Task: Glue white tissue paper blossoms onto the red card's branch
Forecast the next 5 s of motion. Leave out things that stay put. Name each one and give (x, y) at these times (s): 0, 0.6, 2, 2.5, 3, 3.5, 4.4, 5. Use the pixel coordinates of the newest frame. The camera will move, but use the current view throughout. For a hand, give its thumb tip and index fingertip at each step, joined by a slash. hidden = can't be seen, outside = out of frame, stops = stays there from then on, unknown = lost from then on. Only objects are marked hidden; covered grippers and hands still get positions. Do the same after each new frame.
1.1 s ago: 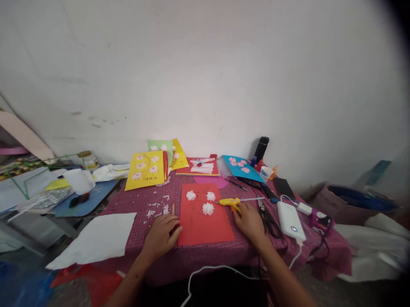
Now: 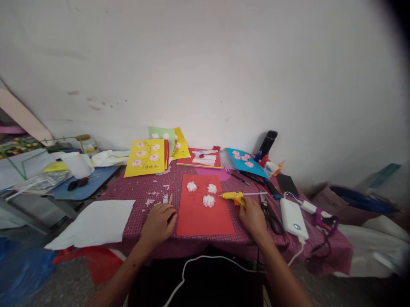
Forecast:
yellow hot glue gun: (236, 197) (236, 197) (242, 196) (241, 196) (239, 196) (238, 194) (230, 198) (226, 197)
left hand: (175, 215)/(177, 215) (175, 215)/(178, 215) (207, 213)/(210, 203) (205, 210)/(210, 200) (206, 212)/(211, 201) (206, 211)/(210, 200) stops
right hand: (244, 205)/(241, 200) (244, 206)/(241, 200) (240, 206)/(245, 202) (240, 207)/(242, 215) (237, 207)/(240, 215) (237, 206)/(240, 215) (232, 209)/(232, 208) (228, 208)/(230, 210)

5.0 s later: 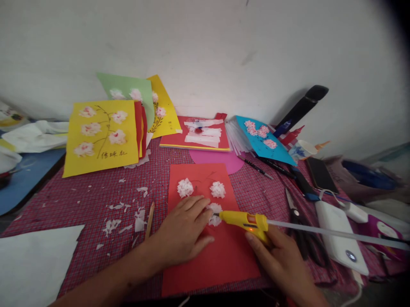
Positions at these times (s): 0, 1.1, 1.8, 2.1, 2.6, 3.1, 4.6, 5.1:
yellow hot glue gun: (247, 222) (249, 224) (244, 226) (247, 224) (245, 223) (268, 230) (245, 226) (247, 226)
right hand: (248, 234)/(247, 231) (250, 237)/(250, 237) (248, 240)/(249, 242) (248, 238)/(248, 239) (247, 238)/(250, 242) (260, 243)/(257, 237) (237, 235)/(229, 230) (240, 235)/(233, 231)

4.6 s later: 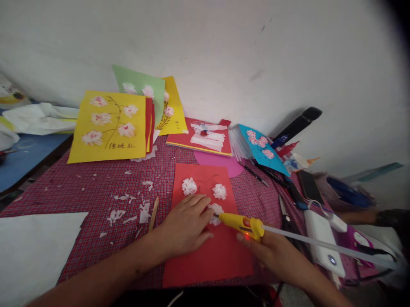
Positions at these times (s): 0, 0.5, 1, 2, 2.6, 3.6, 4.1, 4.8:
yellow hot glue gun: (245, 225) (247, 225) (248, 227) (251, 231) (251, 227) (261, 215) stops
left hand: (212, 235)/(215, 214) (211, 235)/(214, 213) (211, 234)/(214, 214) (211, 234)/(214, 214) (212, 234)/(214, 215) (216, 264)/(214, 251) (124, 233)/(134, 226) (124, 156)/(129, 155)
right hand: (238, 233)/(229, 229) (241, 233)/(232, 230) (242, 235)/(236, 238) (246, 240)/(241, 243) (245, 238)/(235, 229) (260, 218)/(259, 229) unknown

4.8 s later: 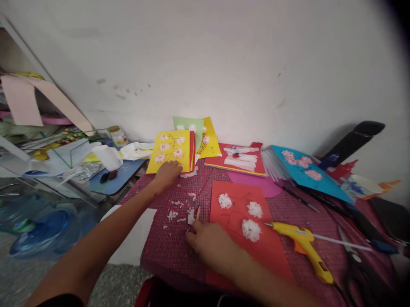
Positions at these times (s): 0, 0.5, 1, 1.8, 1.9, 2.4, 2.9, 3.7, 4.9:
wooden pencil: (195, 223) (192, 240) (205, 268) (236, 247) (235, 249) (236, 252) (240, 254) (264, 262) (286, 267)
small white tissue piece: hidden hidden hidden (193, 185) (192, 185) (186, 184) (187, 181) (233, 230) (254, 251)
white tissue scrap: hidden hidden hidden (195, 187) (194, 188) (187, 188) stops
left hand: (178, 173)/(180, 172) (180, 172)/(182, 171) (196, 174)/(194, 175) (191, 184)/(190, 187) (189, 185)/(188, 188) (185, 184)/(189, 183) (188, 180)/(188, 182) (238, 225)/(234, 227) (254, 253)/(256, 250)
right hand: (194, 241)/(194, 242) (194, 261)/(194, 259) (206, 279)/(200, 277) (233, 248)/(227, 246) (231, 248)/(226, 246) (230, 250)/(224, 248) (233, 252)/(228, 250) (269, 268)/(264, 256) (287, 262)/(283, 263)

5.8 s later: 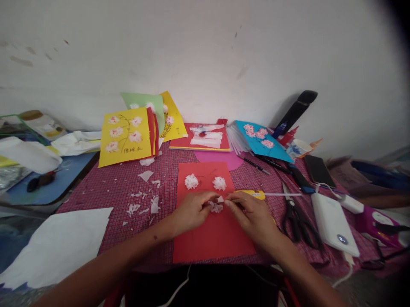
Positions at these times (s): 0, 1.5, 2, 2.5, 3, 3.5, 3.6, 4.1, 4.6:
wooden pencil: (237, 204) (230, 221) (228, 225) (228, 227) (234, 229) (261, 248) (260, 246) stops
left hand: (212, 205)/(222, 203) (209, 206)/(214, 203) (213, 204)/(213, 207) (214, 204)/(215, 205) (213, 202)/(215, 206) (203, 207)/(214, 202) (202, 209)/(214, 202) (203, 212)/(216, 205) (203, 213)/(211, 207)
right hand: (228, 202)/(224, 203) (226, 218)/(218, 214) (224, 221)/(216, 218) (225, 222)/(217, 218) (231, 225)/(221, 221) (254, 249)/(248, 242) (257, 246)/(252, 246) stops

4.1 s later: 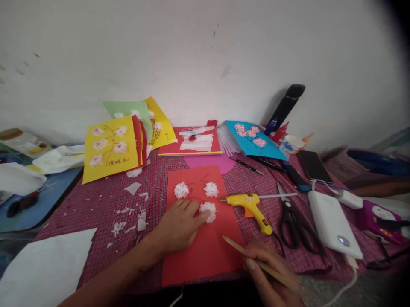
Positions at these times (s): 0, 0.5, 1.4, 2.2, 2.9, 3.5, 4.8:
wooden pencil: (256, 259) (255, 259) (254, 259) (254, 259) (254, 260) (254, 261) (179, 277)
left hand: (195, 224)/(208, 214) (194, 225)/(202, 218) (196, 225)/(205, 214) (195, 224)/(204, 215) (196, 227)/(205, 220) (196, 224)/(207, 216) (111, 216)/(115, 209)
right hand: (251, 259)/(246, 262) (250, 259)/(245, 261) (249, 259)/(244, 261) (248, 259)/(243, 261) (248, 259)/(244, 262) (247, 260)/(243, 263) (189, 294)/(174, 282)

